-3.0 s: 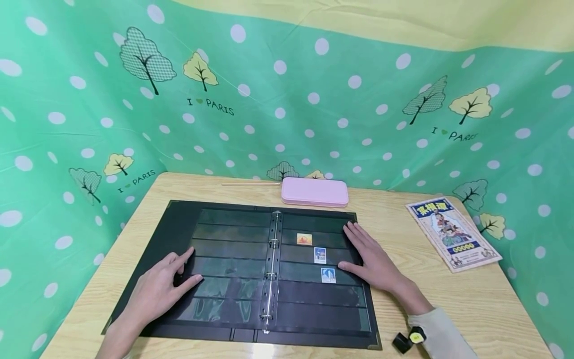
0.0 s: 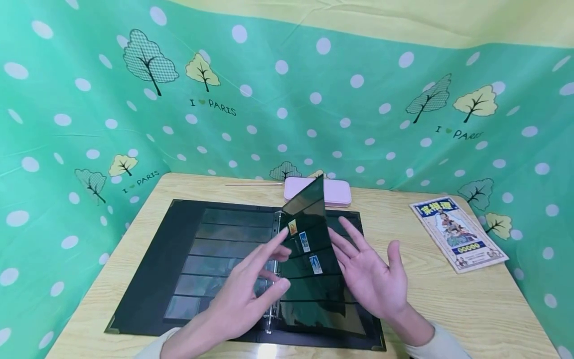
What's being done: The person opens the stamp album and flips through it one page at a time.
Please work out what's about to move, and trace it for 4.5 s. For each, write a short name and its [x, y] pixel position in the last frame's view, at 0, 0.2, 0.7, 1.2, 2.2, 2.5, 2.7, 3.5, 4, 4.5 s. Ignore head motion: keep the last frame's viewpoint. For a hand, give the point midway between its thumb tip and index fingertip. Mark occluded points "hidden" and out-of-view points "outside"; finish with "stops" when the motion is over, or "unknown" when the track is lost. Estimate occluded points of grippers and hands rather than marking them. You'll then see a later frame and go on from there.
black album page with three stamps: [312, 259] [298, 255] [279, 255] [268, 250] [236, 254] [232, 256] [233, 255] [224, 257] [222, 261] [225, 265]
left hand: [284, 255] [288, 238] [284, 235] [255, 229] [203, 227] [198, 229] [199, 228] [183, 226] [180, 238] [185, 248]
right hand: [367, 228] [350, 230] [327, 236] [351, 233] [363, 232] [355, 243] [343, 256] [338, 267] unknown

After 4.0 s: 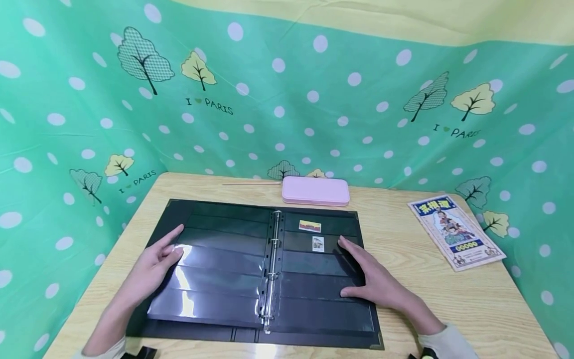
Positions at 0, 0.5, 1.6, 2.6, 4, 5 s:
left hand: [177, 239] [183, 248] [193, 254] stops

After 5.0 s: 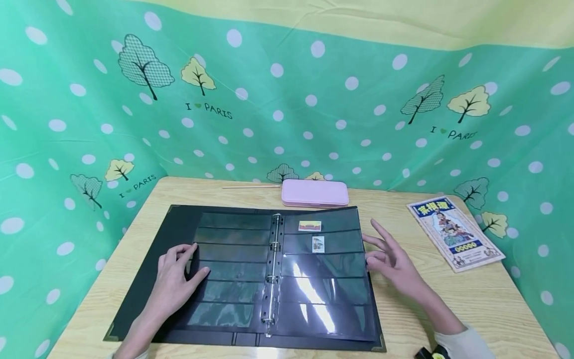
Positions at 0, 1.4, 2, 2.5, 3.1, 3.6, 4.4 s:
black album page with yellow and white stamps: [324, 269] [295, 265] [286, 271] [275, 270] [257, 265] [240, 258] [233, 258]
left hand: [196, 259] [260, 255] [276, 265] [257, 263] [231, 249] [211, 244] [203, 238]
right hand: [371, 239] [335, 247] [326, 249] [344, 239] [359, 230] [345, 235] [333, 261]

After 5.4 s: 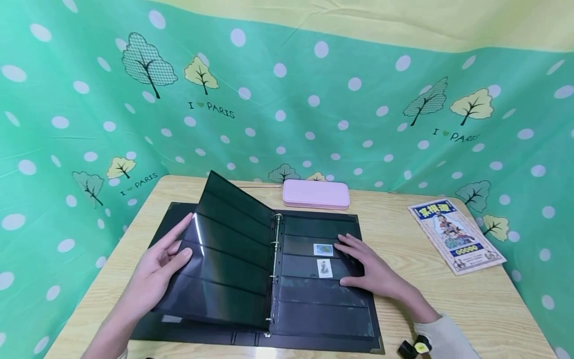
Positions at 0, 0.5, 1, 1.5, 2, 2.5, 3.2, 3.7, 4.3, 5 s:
left hand: [185, 232] [177, 242] [181, 255] [189, 260] [201, 261] [206, 262] [207, 262] unknown
right hand: [333, 264] [333, 264] [333, 264] [334, 261] [342, 248] [345, 241] [346, 243] [345, 243] [356, 233] [370, 239]

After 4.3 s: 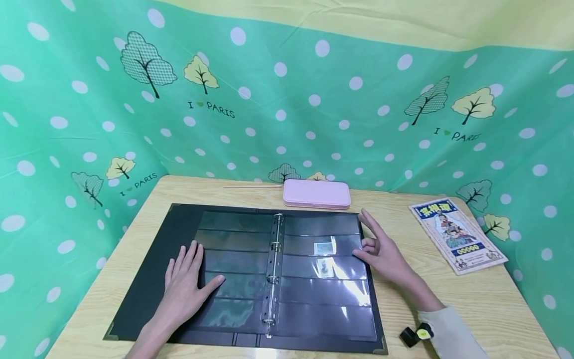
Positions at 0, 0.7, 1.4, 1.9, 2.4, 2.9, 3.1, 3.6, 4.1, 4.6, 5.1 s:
black album page with blue and white stamps: [326, 273] [326, 272] [319, 264] [303, 275] [292, 271] [284, 273] [282, 271] [263, 266] [243, 261] [236, 263] [237, 259]
left hand: [208, 263] [207, 262] [216, 257] [257, 259] [266, 251] [270, 255] [265, 253] [237, 240] [212, 235] [202, 240] [207, 234]
right hand: [357, 233] [372, 239] [370, 240] [355, 242] [336, 245] [331, 246] [336, 246] [351, 242] [349, 238] [346, 253] [339, 272]

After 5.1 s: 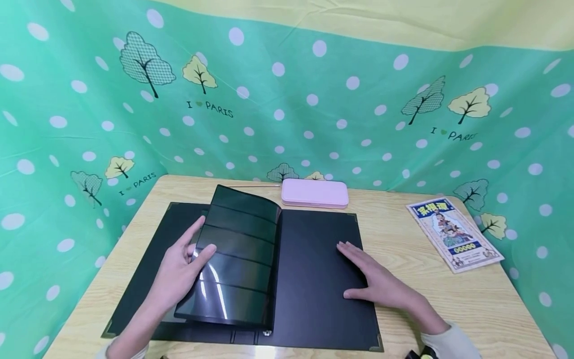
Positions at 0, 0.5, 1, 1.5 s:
black album page with blue and white stamps: [235, 257] [233, 254] [220, 255] [220, 265]
left hand: [205, 232] [202, 220] [184, 226] [182, 245]

